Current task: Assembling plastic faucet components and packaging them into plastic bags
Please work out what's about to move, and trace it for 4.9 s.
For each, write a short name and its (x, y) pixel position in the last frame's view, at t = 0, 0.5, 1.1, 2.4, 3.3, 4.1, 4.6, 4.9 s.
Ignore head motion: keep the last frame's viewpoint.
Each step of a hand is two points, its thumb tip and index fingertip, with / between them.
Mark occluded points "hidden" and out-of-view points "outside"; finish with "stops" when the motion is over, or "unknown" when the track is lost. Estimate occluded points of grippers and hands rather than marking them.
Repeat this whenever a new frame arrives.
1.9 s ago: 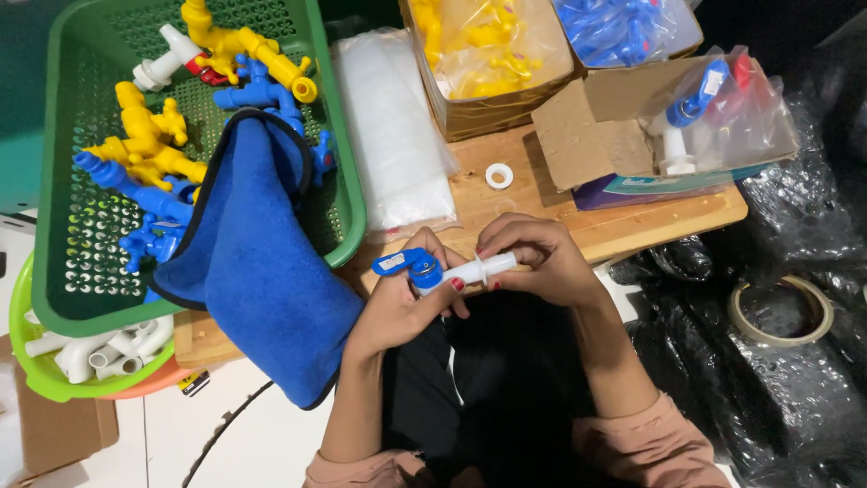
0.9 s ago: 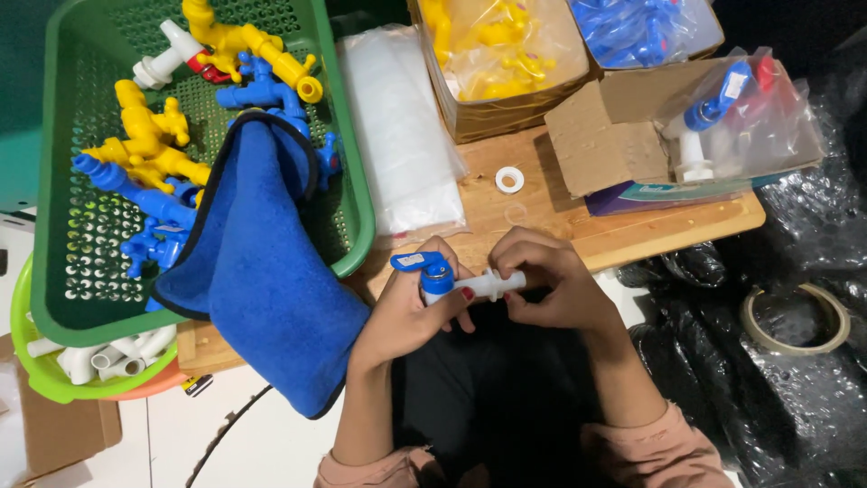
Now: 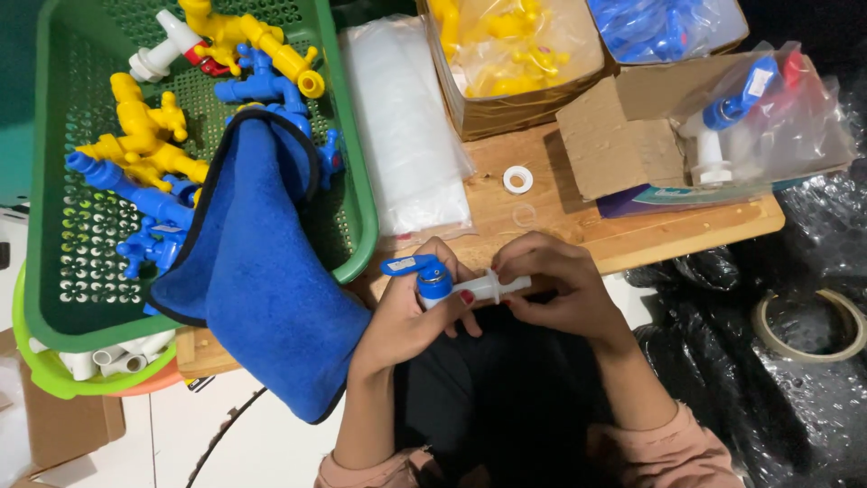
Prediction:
translucent washer ring: (524, 214) (524, 214) (527, 222) (494, 230) (484, 259) (484, 263) (474, 263) (465, 260)
left hand: (473, 296)/(457, 284) (477, 309)/(479, 252) (484, 308)/(490, 261) (471, 292)/(454, 219) (470, 290)/(458, 217) (476, 299)/(475, 241) (474, 302)/(471, 246) (468, 301)/(463, 253)
right hand: (497, 298)/(499, 282) (512, 273)/(517, 236) (517, 234)/(530, 233) (477, 291)/(488, 231) (484, 343)/(485, 253) (479, 288)/(505, 262) (486, 275)/(492, 261) (479, 268)/(480, 258)

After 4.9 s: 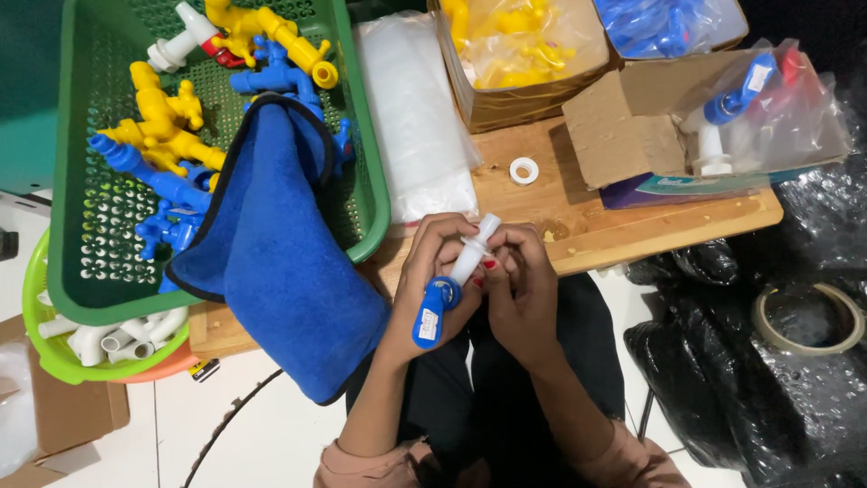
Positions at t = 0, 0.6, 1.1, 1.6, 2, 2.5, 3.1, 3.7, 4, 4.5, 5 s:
white faucet with blue handle: (457, 277) (432, 282) (429, 289) (464, 278) (459, 256) (454, 265) (460, 263) (464, 270) (465, 270) (455, 254) (457, 262)
white plastic nut: (523, 171) (523, 171) (523, 171) (523, 171) (523, 171) (523, 171) (523, 171) (523, 171) (513, 184) (510, 221) (506, 236)
translucent washer ring: (477, 244) (460, 252) (454, 261) (479, 242) (495, 234) (495, 258) (502, 255) (505, 261) (503, 259) hidden hidden
left hand: (479, 282)/(476, 236) (454, 284)/(447, 236) (456, 295)/(445, 242) (481, 295)/(459, 229) (488, 259)/(475, 234) (483, 268)/(476, 251) (493, 267)/(481, 253) (495, 274)/(487, 226) (497, 272)/(493, 226) (475, 248)/(464, 216) (483, 253)/(472, 218)
right hand: (490, 251)/(491, 243) (464, 268)/(484, 251) (468, 269)/(470, 263) (489, 253)/(461, 238) (522, 241)/(525, 206) (508, 257)/(501, 241) (508, 263)/(504, 241) (541, 198)/(509, 165) (522, 209)/(495, 185) (515, 235)/(505, 206) (506, 239)/(494, 219)

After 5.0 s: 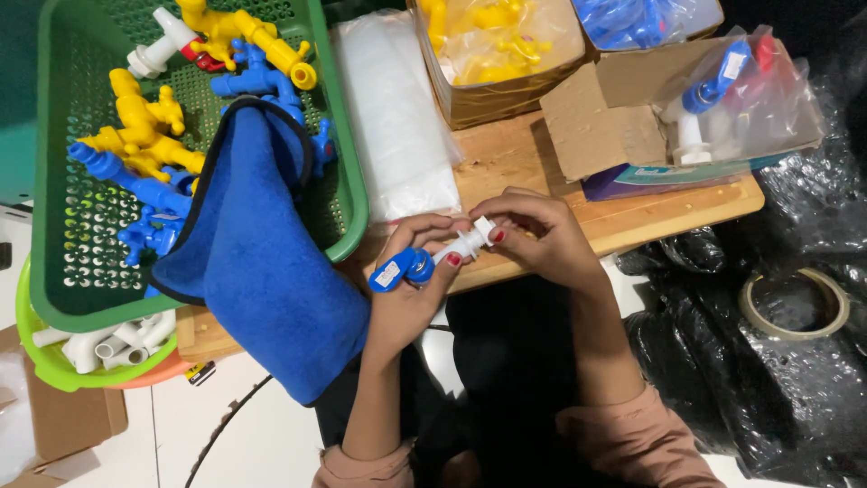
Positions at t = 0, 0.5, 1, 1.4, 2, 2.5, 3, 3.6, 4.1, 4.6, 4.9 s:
white plastic nut: (485, 230) (487, 234) (491, 244) (484, 235) (482, 236) (487, 240) (485, 240) (488, 243) (493, 248) (489, 246) (482, 255)
left hand: (461, 248)/(449, 214) (456, 252)/(445, 223) (457, 263)/(430, 243) (451, 256)/(426, 236) (450, 255)/(425, 249) (457, 259)/(433, 256) (455, 259)/(430, 263) (461, 261)/(435, 264) (463, 263)/(437, 265) (463, 261)/(437, 265) (472, 268)/(443, 273)
right hand: (484, 233)/(474, 214) (479, 249)/(462, 221) (485, 246)/(498, 254) (482, 252)/(470, 218) (482, 251)/(469, 222) (480, 259)/(472, 226) (484, 255)/(475, 222) (486, 255)/(479, 230) (476, 271)/(472, 234) (480, 270)/(474, 225) (480, 231)/(490, 251)

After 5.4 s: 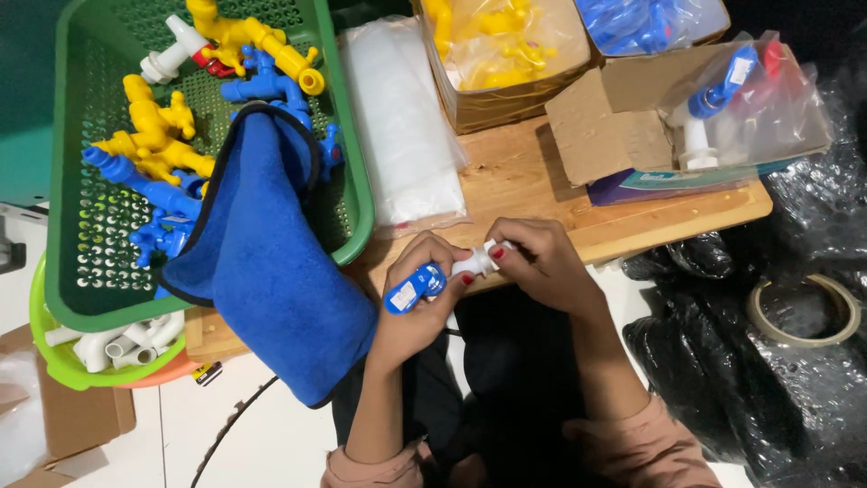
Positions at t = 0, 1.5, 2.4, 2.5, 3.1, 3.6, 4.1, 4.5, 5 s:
white faucet with blue handle: (447, 272) (445, 271) (443, 269) (449, 267) (484, 290) (517, 308) (521, 254) (558, 234) (552, 235)
white plastic nut: (490, 255) (490, 253) (488, 262) (491, 258) (515, 286) (535, 303) (562, 250) (595, 237) (594, 236)
left hand: (474, 272)/(445, 280) (469, 270)/(441, 267) (451, 243)/(440, 260) (456, 242)/(445, 259) (511, 273)/(484, 283) (538, 303)/(520, 304) (544, 257)/(509, 228) (541, 252)/(535, 190) (553, 280)/(513, 195)
right hand: (487, 245)/(494, 256) (492, 260)/(481, 247) (482, 284)/(469, 235) (483, 266)/(478, 233) (487, 275)/(513, 288) (507, 321)/(528, 317) (556, 265)/(539, 228) (583, 248)/(573, 216) (585, 243)/(576, 219)

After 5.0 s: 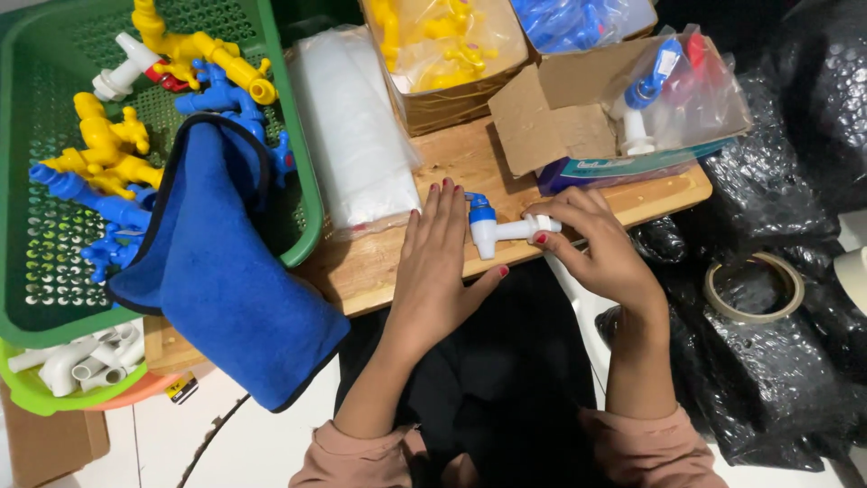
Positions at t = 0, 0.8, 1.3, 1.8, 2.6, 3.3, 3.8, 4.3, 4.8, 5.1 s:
clear plastic bag: hidden hidden hidden (358, 167) (391, 210) (448, 277) (483, 314) (489, 321) (455, 313) (436, 321)
left hand: (505, 272)/(461, 191) (417, 256)/(377, 205) (406, 262)/(371, 201) (392, 248)/(392, 215) (407, 266)/(396, 274) (442, 322)/(424, 229) (491, 337)/(498, 235) (478, 348)/(494, 267) (445, 341)/(454, 266) (431, 334)/(440, 263)
right hand: (534, 234)/(525, 212) (427, 227)/(400, 195) (406, 230)/(372, 200) (416, 200)/(398, 198) (455, 225)/(440, 248) (512, 292)/(459, 319) (551, 316)/(486, 350) (519, 380)/(499, 281) (518, 225)/(513, 211) (508, 236)/(503, 212)

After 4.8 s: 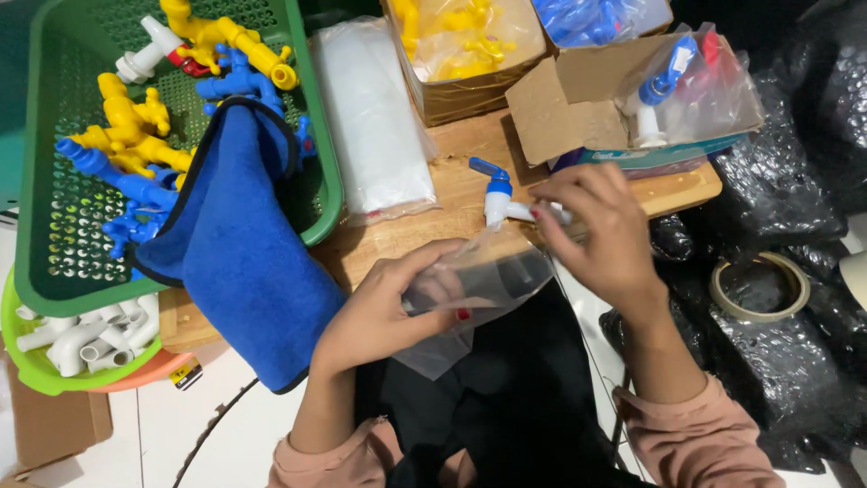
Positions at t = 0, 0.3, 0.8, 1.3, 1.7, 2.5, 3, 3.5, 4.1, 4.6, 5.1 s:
white faucet with blue handle: (508, 203) (504, 203) (559, 285) (508, 312) (493, 309) (469, 283) (455, 281) (464, 234) (477, 226) (478, 218) (469, 182)
white plastic nut: hidden hidden hidden hidden (538, 279) (490, 271) (487, 277) (494, 272) (500, 268) (500, 257) (490, 220)
clear plastic bag: (471, 291) (453, 299) (445, 325) (460, 345) (476, 338) (467, 279) (461, 265) (481, 261) (475, 284) (472, 269) (468, 231)
left hand: (462, 319)/(472, 246) (448, 311)/(458, 242) (447, 319)/(464, 253) (464, 362)/(483, 299) (493, 339)/(506, 300) (474, 285)/(472, 247) (425, 243)/(465, 229) (473, 262)/(457, 192) (479, 306)/(484, 297) (462, 293)/(478, 287) (456, 252)/(475, 247)
right hand: (535, 208)/(530, 194) (521, 223)/(517, 199) (605, 274)/(571, 272) (546, 304)/(524, 301) (529, 305)/(507, 273) (523, 271)/(521, 266) (459, 309)/(467, 196) (469, 270)/(474, 213) (499, 286)/(496, 280) (504, 292)/(495, 277) (490, 248)/(484, 235)

